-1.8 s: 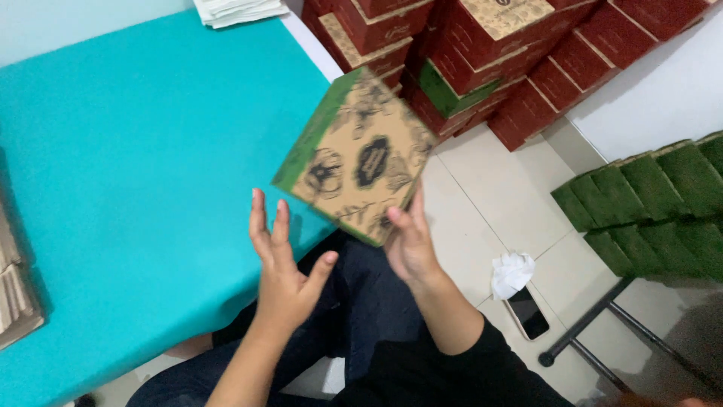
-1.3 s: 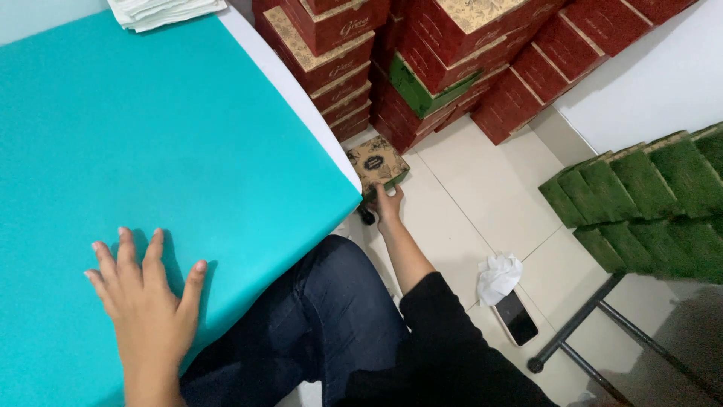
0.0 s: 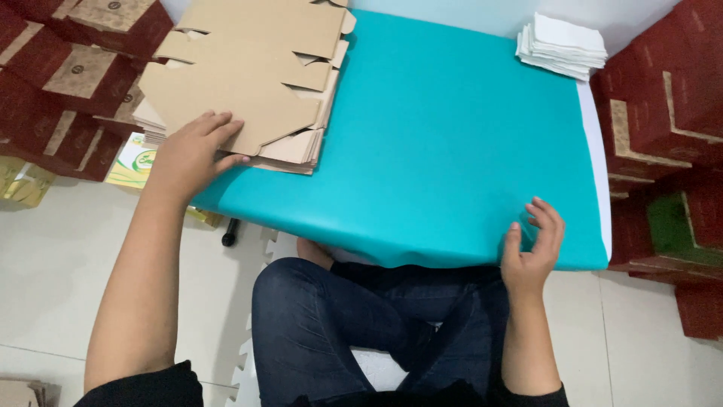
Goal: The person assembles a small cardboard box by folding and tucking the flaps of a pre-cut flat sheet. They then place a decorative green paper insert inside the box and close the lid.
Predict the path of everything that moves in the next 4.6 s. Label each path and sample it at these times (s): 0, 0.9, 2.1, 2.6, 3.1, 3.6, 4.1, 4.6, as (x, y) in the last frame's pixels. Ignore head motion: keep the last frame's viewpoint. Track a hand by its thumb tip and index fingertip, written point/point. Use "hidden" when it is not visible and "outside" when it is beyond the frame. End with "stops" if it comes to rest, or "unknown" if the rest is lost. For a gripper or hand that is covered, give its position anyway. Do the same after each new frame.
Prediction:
die-cut cardboard box sheet with green floral print: (249, 66) (258, 51) (310, 67) (448, 139) (450, 130) (448, 125) (452, 124) (456, 134)
left hand: (245, 156)/(241, 123) (243, 124)/(241, 126) (312, 125)/(329, 109) (423, 223)/(435, 208) (419, 232)/(424, 218) (413, 210)/(411, 206) (398, 208)/(408, 195) (409, 223)/(406, 221)
right hand: (517, 223)/(528, 208) (473, 210)/(486, 188) (437, 226)/(459, 190) (453, 242)/(443, 219) (453, 240)/(450, 219) (454, 220)/(455, 214) (446, 242)/(452, 213) (463, 243)/(475, 204)

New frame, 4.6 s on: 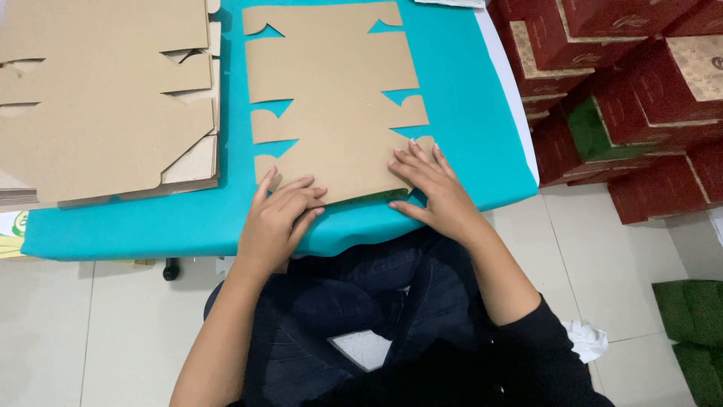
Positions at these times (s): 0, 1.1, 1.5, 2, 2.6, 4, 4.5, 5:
die-cut cardboard box sheet with green floral print: (336, 99) (327, 100) (328, 100) (330, 94) (328, 95) (327, 94) (332, 92) (347, 90)
left hand: (325, 208)/(322, 207) (357, 184)/(331, 139) (328, 185)/(303, 144) (261, 120)/(196, 70) (246, 123)/(210, 65) (349, 169)/(314, 133) (293, 150)/(226, 115) (306, 163)/(264, 111)
right hand: (390, 207)/(388, 164) (344, 173)/(335, 139) (374, 177)/(370, 140) (397, 159)/(426, 126) (403, 106)/(401, 108) (361, 153)/(370, 117) (411, 133)/(429, 104) (420, 119)/(420, 106)

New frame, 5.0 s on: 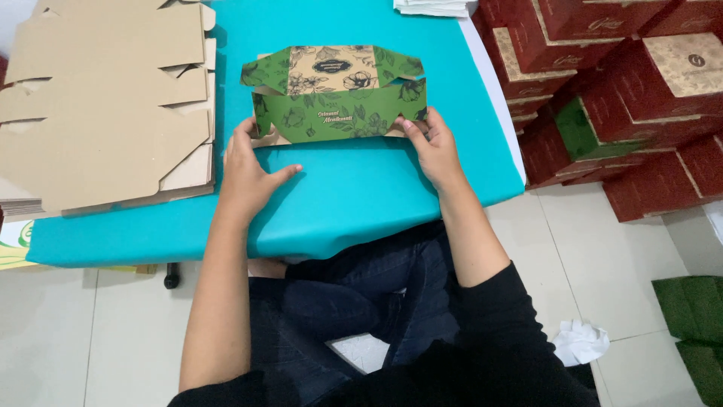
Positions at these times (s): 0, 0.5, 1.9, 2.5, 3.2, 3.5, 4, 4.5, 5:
die-cut cardboard box sheet with green floral print: (336, 98) (336, 99) (329, 113) (332, 112) (337, 115) (363, 98) (362, 81) (331, 107) (359, 112)
left hand: (299, 169)/(257, 121) (270, 142)/(251, 98) (325, 177)/(310, 146) (310, 190)/(292, 156) (285, 142)/(248, 107) (241, 48)/(212, 35) (200, 101)/(189, 86) (234, 143)/(221, 106) (281, 155)/(264, 130)
right hand: (407, 124)/(406, 112) (392, 141)/(405, 100) (384, 126)/(408, 73) (357, 200)/(367, 157) (401, 127)/(406, 117) (433, 86)/(437, 70) (362, 138)/(350, 129) (366, 160)/(369, 136) (399, 146)/(408, 118)

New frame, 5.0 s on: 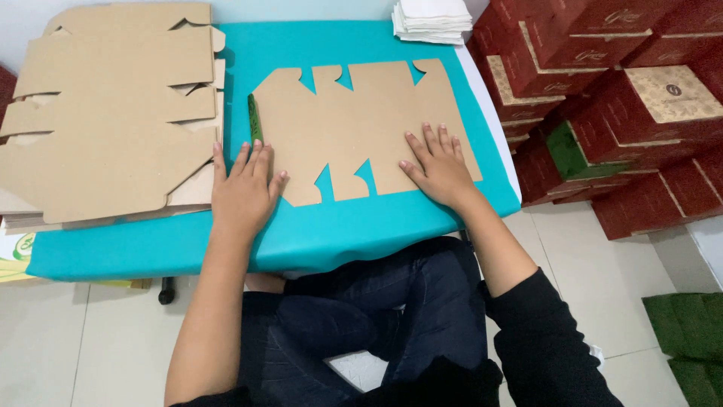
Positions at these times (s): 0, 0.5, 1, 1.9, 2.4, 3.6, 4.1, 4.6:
left hand: (286, 170)/(269, 146) (282, 201)/(269, 147) (262, 189)/(263, 134) (266, 160)/(263, 146) (268, 161)/(266, 149) (324, 180)/(304, 137) (326, 160)/(313, 138) (339, 185)/(327, 148)
right hand: (400, 163)/(408, 137) (313, 214)/(306, 172) (330, 185)/(317, 184) (309, 152)/(311, 143) (297, 176)/(282, 167) (369, 171)/(352, 140) (361, 167)/(356, 156) (358, 156)/(362, 146)

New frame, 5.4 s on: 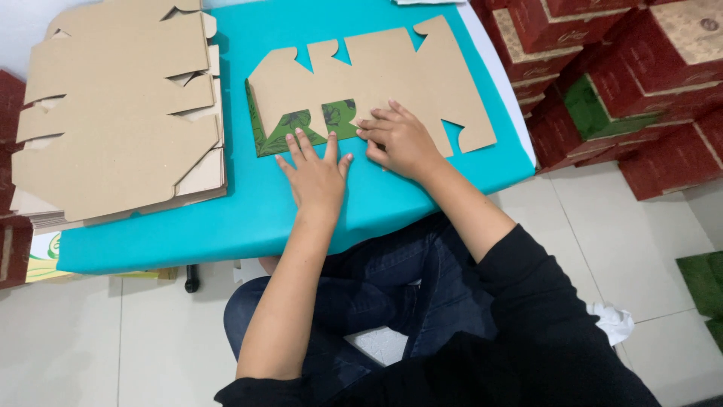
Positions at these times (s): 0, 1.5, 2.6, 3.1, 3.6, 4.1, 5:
die-cut cardboard box sheet with green floral print: (367, 95) (353, 97) (356, 96) (356, 92) (360, 96) (348, 92) (349, 92)
left hand: (349, 156)/(332, 139) (344, 130)/(343, 128) (341, 138)/(348, 115) (348, 121)/(346, 121) (350, 144)/(349, 137) (380, 159)/(362, 131) (374, 152)/(360, 135)
right hand: (367, 142)/(359, 136) (443, 139)/(436, 118) (446, 130)/(429, 125) (442, 138)/(433, 112) (432, 139)/(426, 134) (416, 116)/(431, 123) (413, 148)/(415, 125)

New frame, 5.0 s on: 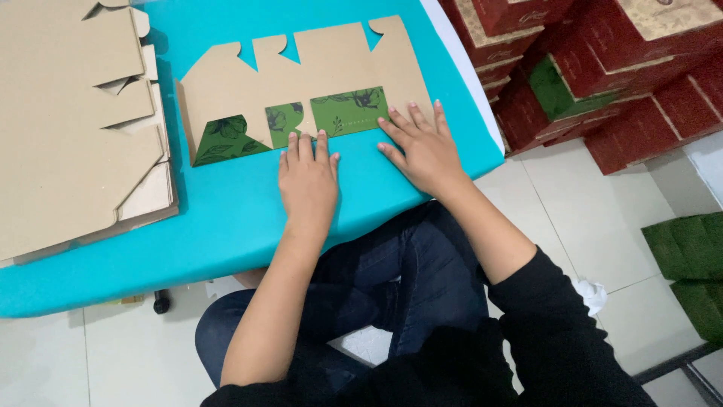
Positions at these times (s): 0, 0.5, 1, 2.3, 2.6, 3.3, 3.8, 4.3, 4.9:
die-cut cardboard box sheet with green floral print: (305, 90) (308, 92) (308, 91) (307, 109) (326, 144) (365, 128) (366, 125) (353, 126) (357, 119)
left hand: (338, 153)/(321, 136) (404, 151)/(382, 122) (421, 151)/(394, 121) (423, 187)/(398, 154) (380, 261)/(360, 231) (341, 234)/(305, 182) (262, 171)/(262, 149) (280, 209)/(273, 191) (270, 188)/(253, 188)
right hand: (378, 147)/(379, 121) (446, 123)/(432, 105) (426, 113)/(438, 114) (418, 116)/(414, 88) (382, 142)/(368, 130) (346, 187)/(361, 164) (309, 242)/(294, 193) (316, 215)/(301, 188) (302, 174)/(297, 164)

